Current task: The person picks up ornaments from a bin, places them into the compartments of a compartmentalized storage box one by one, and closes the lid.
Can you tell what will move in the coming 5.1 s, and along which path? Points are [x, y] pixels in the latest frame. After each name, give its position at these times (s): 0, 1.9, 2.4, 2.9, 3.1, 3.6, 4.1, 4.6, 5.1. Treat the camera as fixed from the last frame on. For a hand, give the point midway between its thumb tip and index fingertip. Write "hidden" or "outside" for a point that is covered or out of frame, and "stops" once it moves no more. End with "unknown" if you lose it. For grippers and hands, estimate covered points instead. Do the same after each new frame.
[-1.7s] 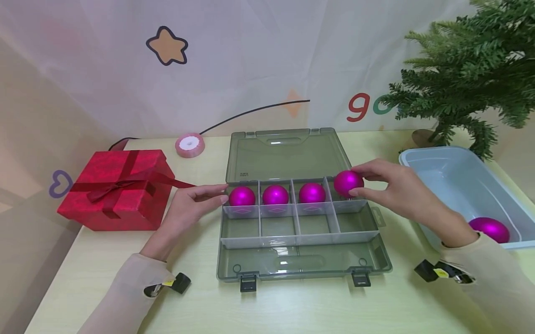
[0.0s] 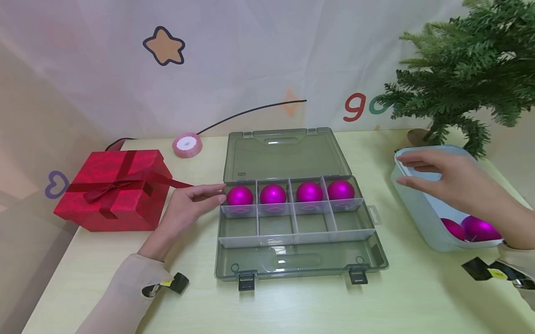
magenta ball ornament: [481, 229] [481, 229] [476, 218] [473, 210] [470, 199] [459, 177] [433, 169] [407, 169] [375, 170]

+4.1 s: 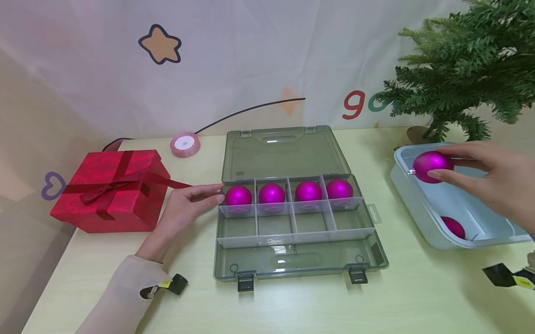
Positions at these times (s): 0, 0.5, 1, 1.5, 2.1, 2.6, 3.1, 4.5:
magenta ball ornament: [433, 167] [406, 167] [374, 169] [336, 169] [285, 180] [253, 203] [240, 215] [241, 224]
right hand: [429, 165] [405, 166] [373, 168] [334, 168] [285, 182] [254, 200] [240, 211] [289, 190]

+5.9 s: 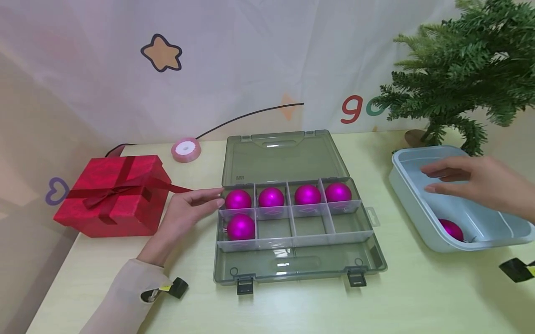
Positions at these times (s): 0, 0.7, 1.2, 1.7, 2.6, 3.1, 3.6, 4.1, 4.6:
magenta ball ornament: [451, 231] [451, 231] [449, 226] [448, 222] [442, 178] [399, 177] [345, 183] [300, 194] [279, 205]
right hand: [415, 180] [434, 205] [434, 221] [436, 216] [438, 176] [403, 174] [350, 179] [302, 191] [283, 201]

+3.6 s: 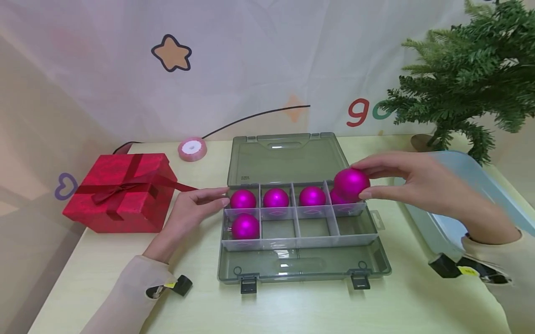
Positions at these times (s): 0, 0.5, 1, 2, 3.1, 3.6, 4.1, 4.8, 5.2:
magenta ball ornament: [245, 227] [245, 227] [245, 227] [245, 227] [245, 227] [245, 227] [245, 227] [245, 227] [234, 227]
magenta ball ornament: [351, 185] [306, 195] [284, 205] [276, 220] [279, 227] [279, 227] [279, 227] [279, 227] [267, 227]
gray translucent compartment box with hinged lid: [299, 225] [299, 225] [299, 225] [299, 225] [299, 225] [299, 225] [299, 225] [300, 224] [286, 225]
left hand: [233, 194] [233, 193] [233, 194] [233, 194] [233, 192] [232, 179] [231, 180] [233, 184] [227, 182]
right hand: [355, 181] [308, 192] [288, 202] [278, 217] [327, 169] [347, 159] [353, 166] [350, 176] [343, 177]

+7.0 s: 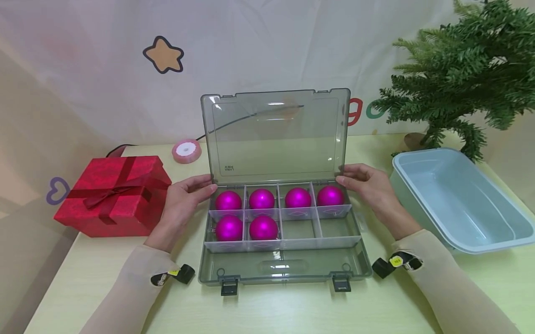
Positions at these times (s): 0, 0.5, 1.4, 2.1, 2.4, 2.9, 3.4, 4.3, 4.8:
magenta ball ornament: [329, 197] [329, 197] [329, 197] [329, 197] [329, 197] [329, 197] [329, 197] [325, 182] [321, 164]
magenta ball ornament: [229, 228] [229, 228] [229, 228] [229, 228] [229, 228] [229, 228] [229, 228] [230, 211] [234, 192]
magenta ball ornament: [263, 228] [263, 228] [263, 228] [263, 228] [263, 228] [263, 228] [263, 228] [262, 211] [264, 190]
gray translucent compartment box with hinged lid: [283, 225] [283, 225] [283, 226] [280, 224] [280, 224] [280, 225] [279, 226] [282, 211] [282, 192]
left hand: [220, 180] [220, 180] [217, 182] [214, 178] [214, 183] [216, 190] [216, 193] [219, 182] [222, 167]
right hand: [336, 174] [337, 175] [339, 175] [342, 174] [339, 179] [339, 187] [339, 189] [337, 175] [333, 159]

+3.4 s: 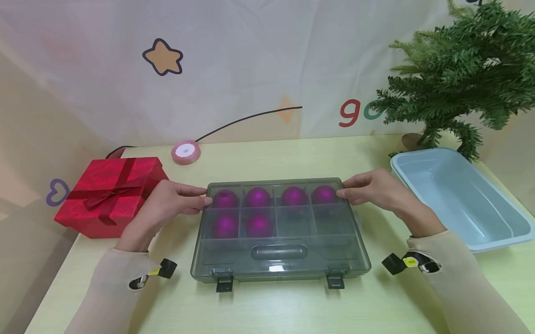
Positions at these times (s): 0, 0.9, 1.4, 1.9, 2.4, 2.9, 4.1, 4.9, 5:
magenta ball ornament: [324, 196] [323, 182] [319, 165] [318, 155] [318, 152] stops
magenta ball ornament: [225, 225] [230, 212] [233, 192] [234, 179] [235, 175] stops
magenta ball ornament: [259, 225] [261, 211] [263, 190] [263, 178] [263, 173] stops
gray translucent compartment box with hinged lid: [278, 226] [281, 212] [281, 193] [281, 181] [281, 177] stops
left hand: [216, 194] [218, 183] [222, 168] [224, 158] [224, 156] [221, 161] [221, 188] stops
right hand: [337, 189] [336, 175] [331, 159] [330, 150] [331, 146] [337, 151] [344, 178] stops

